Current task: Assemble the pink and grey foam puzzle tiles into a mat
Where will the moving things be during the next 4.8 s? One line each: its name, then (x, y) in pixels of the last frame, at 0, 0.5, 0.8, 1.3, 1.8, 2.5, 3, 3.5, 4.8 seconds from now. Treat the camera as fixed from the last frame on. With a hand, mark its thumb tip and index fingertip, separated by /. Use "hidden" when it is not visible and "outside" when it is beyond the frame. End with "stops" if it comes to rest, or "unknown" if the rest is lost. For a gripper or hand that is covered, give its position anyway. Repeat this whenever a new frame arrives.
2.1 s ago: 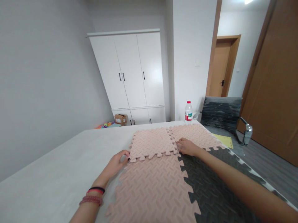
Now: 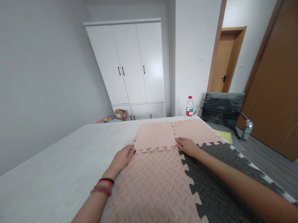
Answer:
left hand: (134, 151)/(135, 150) (134, 151)/(134, 150) (133, 151)/(135, 150) (141, 156)/(146, 151) (144, 158)/(146, 153) (144, 157)/(146, 153) (144, 159)/(145, 152) (146, 157)/(145, 151) (173, 128)/(172, 126)
right hand: (177, 145)/(175, 140) (176, 146)/(174, 141) (165, 145)/(165, 137) (159, 147)/(163, 139) (150, 148)/(161, 139) (151, 151)/(162, 138) (172, 136)/(174, 136) (213, 132)/(215, 136) (214, 132)/(214, 133)

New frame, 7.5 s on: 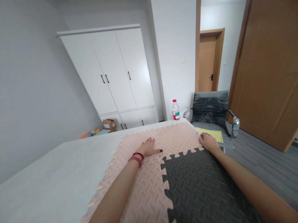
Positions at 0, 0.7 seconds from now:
left hand: (161, 151)/(155, 139) (127, 154)/(121, 150)

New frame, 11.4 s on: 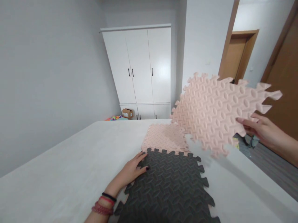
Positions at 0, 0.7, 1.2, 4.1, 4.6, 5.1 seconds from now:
pink foam puzzle tile: (165, 138) (165, 138) (164, 136) (187, 192) (168, 196) (118, 185)
pink foam puzzle tile: (217, 113) (173, 186) (174, 184) outside outside outside
dark grey foam puzzle tile: (168, 185) (168, 185) (168, 185) (129, 216) (110, 221) outside
left hand: (147, 167)/(147, 155) (147, 166)/(148, 154) (147, 175)/(148, 156) outside/(212, 221) outside/(181, 210) outside/(123, 195)
right hand: (237, 121)/(247, 123) (201, 154)/(209, 160) (181, 136)/(183, 137) outside outside outside

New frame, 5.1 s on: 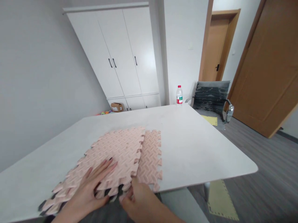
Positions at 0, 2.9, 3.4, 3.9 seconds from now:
pink foam puzzle tile: (109, 158) hidden hidden (200, 149)
pink foam puzzle tile: (54, 208) (120, 143) stops
dark grey foam puzzle tile: (44, 205) hidden (93, 177) (93, 177)

